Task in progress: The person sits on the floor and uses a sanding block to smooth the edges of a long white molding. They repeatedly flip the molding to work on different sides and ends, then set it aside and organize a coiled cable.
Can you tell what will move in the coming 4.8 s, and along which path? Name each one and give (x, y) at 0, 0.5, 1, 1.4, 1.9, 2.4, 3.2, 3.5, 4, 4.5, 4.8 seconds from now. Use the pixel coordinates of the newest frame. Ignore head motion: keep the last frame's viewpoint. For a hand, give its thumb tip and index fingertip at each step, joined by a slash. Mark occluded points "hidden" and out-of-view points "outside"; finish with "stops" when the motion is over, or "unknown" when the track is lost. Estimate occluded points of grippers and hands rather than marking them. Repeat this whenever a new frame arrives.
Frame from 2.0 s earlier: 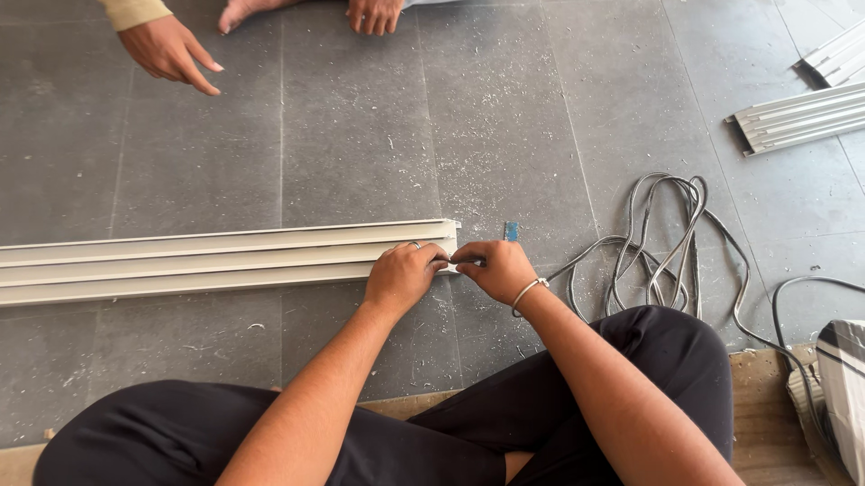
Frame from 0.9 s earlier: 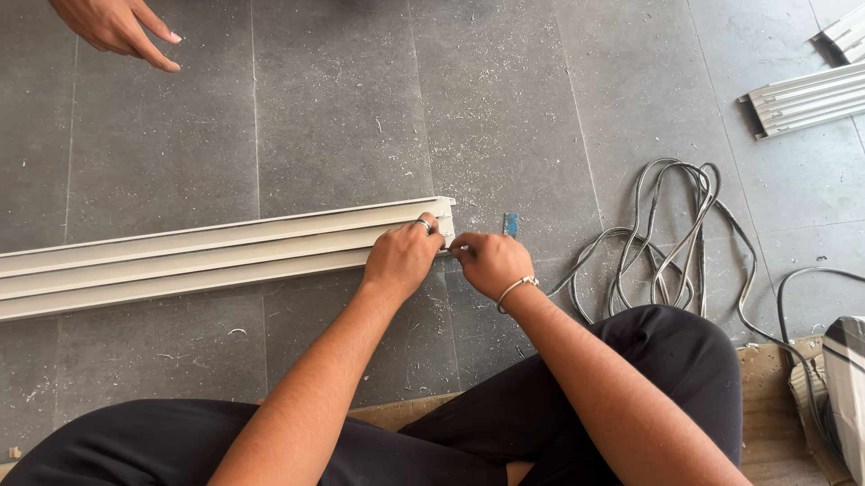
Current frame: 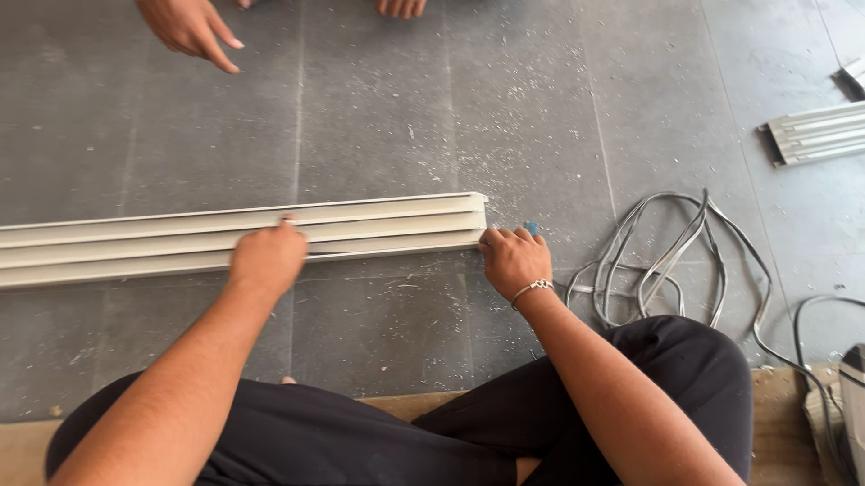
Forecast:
long white grooved molding: (223, 242) (204, 243) (241, 233) (338, 210) (362, 212) (362, 210) (191, 220) (158, 244) (172, 246) stops
long gray cable-like strip: (662, 263) (649, 261) (638, 256) (648, 237) (603, 223) (587, 242) (589, 250) (565, 253) (573, 249) (582, 245) (584, 246)
left hand: (288, 248)/(288, 248) (303, 244)/(291, 243) (277, 242)/(254, 226) (197, 236)/(167, 229) (77, 249)/(43, 238) (80, 254)/(68, 235) (306, 264)/(284, 203) (334, 262)/(311, 216) stops
right hand: (485, 244)/(487, 245) (468, 245)/(466, 223) (473, 236)/(477, 227) (558, 220)/(558, 213) (558, 223)/(564, 216) (556, 221)/(560, 211) (437, 249)/(421, 240) (435, 255)/(415, 248) (468, 248)/(468, 246) (485, 245)/(487, 245) (498, 245)/(498, 244)

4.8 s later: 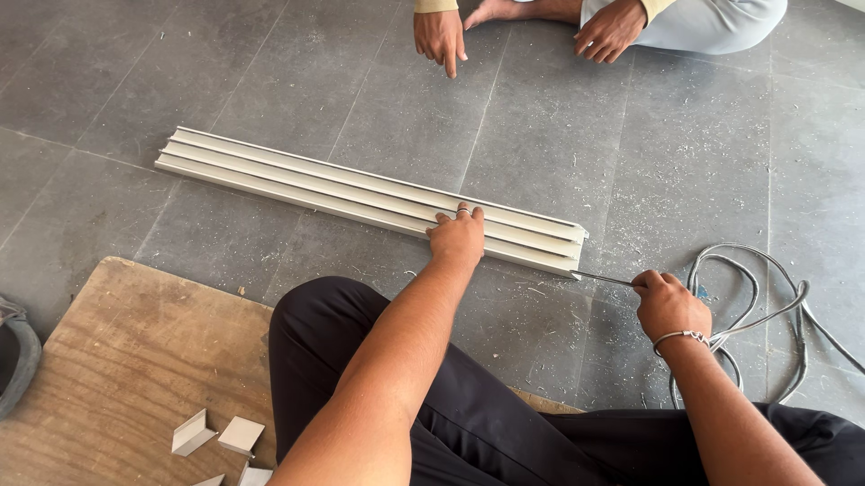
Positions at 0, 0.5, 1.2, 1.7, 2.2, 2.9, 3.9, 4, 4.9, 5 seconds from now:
long white grooved molding: (361, 197) (346, 197) (370, 214) (373, 217) (367, 216) (392, 217) (408, 217) (403, 216) (394, 212) (394, 212)
long gray cable-like strip: (743, 313) (810, 338) (816, 350) (816, 350) (816, 350) (816, 350) (813, 343) (814, 345) stops
small blue cutting blade: (700, 293) (700, 293) (653, 290) (623, 277) (625, 262) (618, 276) (624, 248) (620, 259) (642, 284) (662, 283)
left hand: (477, 253)/(473, 206) (486, 258)/(480, 212) (506, 263)/(495, 217) (510, 263)/(500, 217) (512, 264)/(499, 217) (602, 276)/(594, 252) (615, 275)/(610, 270) (614, 274)/(608, 270) (618, 239)/(609, 242) (612, 235)/(606, 238)
right hand: (639, 286)/(637, 287) (732, 317)/(748, 357) (645, 301)/(672, 298) (618, 294)/(609, 281) (616, 287)/(609, 267) (611, 293)/(611, 285) (611, 277)/(607, 268) (609, 280)/(606, 271) (633, 299)/(645, 300) (651, 294)/(685, 289)

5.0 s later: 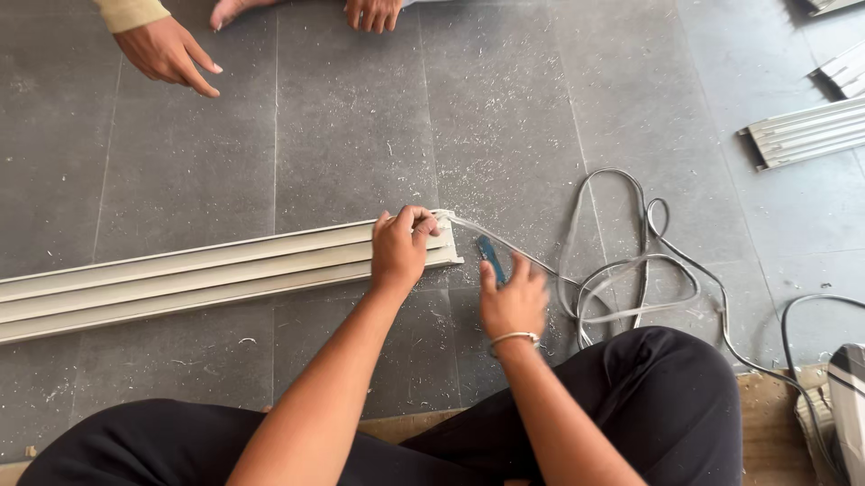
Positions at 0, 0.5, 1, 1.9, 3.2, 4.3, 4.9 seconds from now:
long gray cable-like strip: (635, 259) (633, 267) (625, 257) (622, 257) (622, 256) (688, 254) (648, 262)
small blue cutting blade: (491, 259) hidden hidden hidden hidden (446, 282) (446, 282)
left hand: (438, 221)/(435, 225) (436, 261)/(431, 250) (433, 241)/(441, 238) (431, 240)/(427, 235) (382, 246)/(381, 246) (255, 266)/(245, 258) (232, 264)/(207, 246)
right hand: (492, 266)/(520, 250) (453, 275)/(448, 266) (462, 241)/(459, 235) (461, 245)/(450, 240) (445, 248)/(450, 244) (654, 245)/(667, 181) (404, 250)/(408, 239)

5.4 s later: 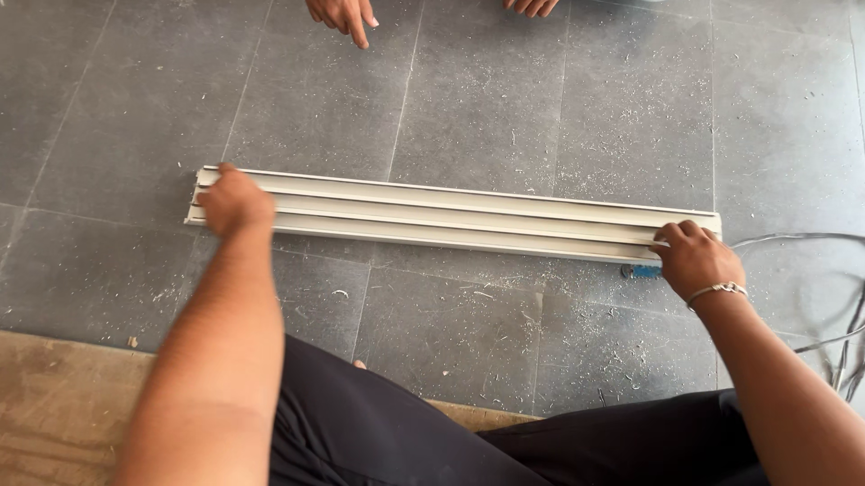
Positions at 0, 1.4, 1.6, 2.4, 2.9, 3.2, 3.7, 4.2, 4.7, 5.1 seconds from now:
long white grooved molding: (449, 219) (246, 219) (253, 222) (237, 223) (273, 231) (283, 236) (290, 243) (314, 248) (318, 248) (326, 248)
long gray cable-like strip: (818, 297) (806, 338) (771, 326) (822, 331) (852, 329) stops
small blue cutting blade: (643, 271) (643, 271) (643, 271) (643, 271) (682, 290) (685, 289) (726, 354) (719, 317) (668, 328) (666, 315)
left hand: (252, 196)/(225, 173) (430, 268)/(437, 216) (431, 268)/(437, 218) (434, 267)/(440, 214) (454, 279)/(453, 244) (468, 277)/(465, 245) (487, 284)/(482, 250) (495, 284)/(489, 251) stops
right hand: (649, 246)/(658, 241) (516, 258)/(518, 255) (532, 255)/(534, 254) (574, 258)/(579, 261) (637, 275)/(647, 259) (622, 252)/(627, 242) (584, 259)/(580, 250) (603, 276)/(603, 271) (587, 298)/(588, 291) (589, 307)/(585, 296)

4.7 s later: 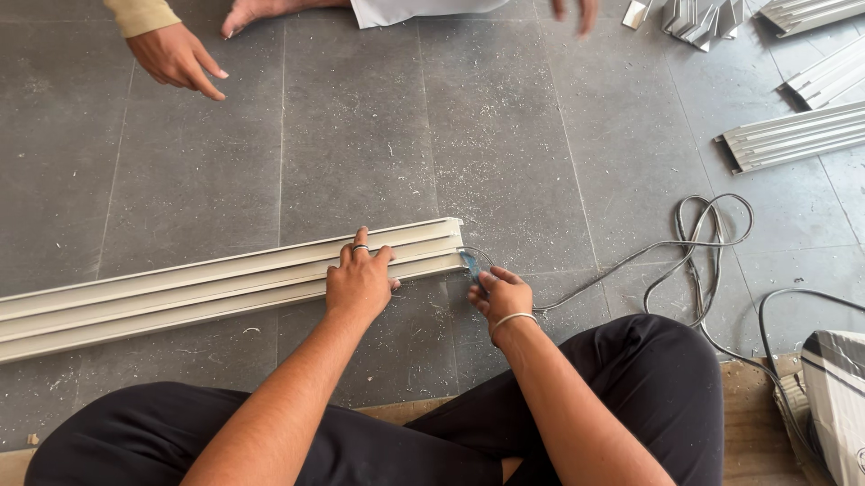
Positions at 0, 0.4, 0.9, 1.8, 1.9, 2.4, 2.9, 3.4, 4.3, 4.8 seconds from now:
long white grooved molding: (214, 289) (218, 288) (215, 287) (255, 281) (255, 281) (252, 279) (248, 275) (241, 277) stops
small blue cutting blade: (473, 269) (483, 268) (461, 252) (465, 235) (464, 233) (465, 234) (468, 237) (466, 237) (470, 238) hidden
left hand: (400, 286)/(388, 256) (398, 282)/(389, 254) (398, 286)/(389, 259) (469, 257)/(465, 251) (469, 254)/(465, 249) (469, 254)/(465, 249) (471, 254)/(466, 250) (469, 257)/(464, 250) (471, 255)/(465, 252) (455, 234)/(456, 224)
right hand: (484, 275)/(487, 269) (494, 284)/(490, 275) (462, 266)/(463, 259) (470, 267)/(469, 257) (469, 267)/(467, 258) (466, 265)/(464, 259) (466, 269)/(466, 259) (466, 268)/(464, 259) (468, 270)/(468, 263) (485, 239)/(502, 211)

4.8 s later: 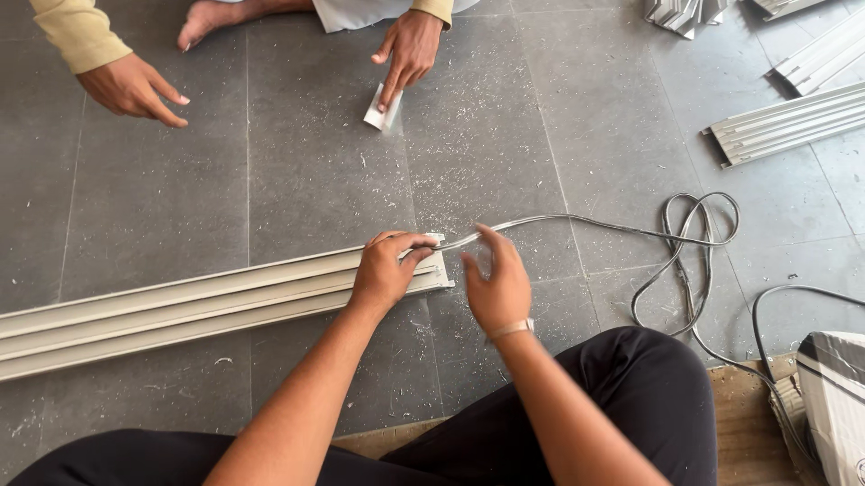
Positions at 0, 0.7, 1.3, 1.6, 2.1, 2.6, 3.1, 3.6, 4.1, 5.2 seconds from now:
long white grooved molding: (203, 306) (203, 306) (218, 305) (218, 303) (191, 310) (156, 316) (172, 309) (343, 259) (356, 257) (115, 314)
long gray cable-like strip: (681, 243) (669, 240) (668, 238) (667, 238) (664, 250) (627, 260) (611, 255) (643, 241) (617, 233) (611, 254)
left hand: (430, 250)/(431, 239) (422, 243)/(425, 239) (410, 238)/(419, 251) (412, 240)/(419, 250) (254, 277)/(262, 276) (182, 285)/(169, 285) (175, 292)/(152, 272) (121, 281)/(77, 271) (33, 329)/outside (300, 304)/(284, 278)
right hand: (460, 255)/(476, 225) (445, 247)/(442, 239) (449, 249)/(440, 247) (431, 260)/(434, 250) (429, 255)/(439, 254) (433, 251)/(432, 239) (381, 256)/(381, 251) (527, 214)/(528, 207) (538, 208)/(545, 201) (329, 277)/(332, 270)

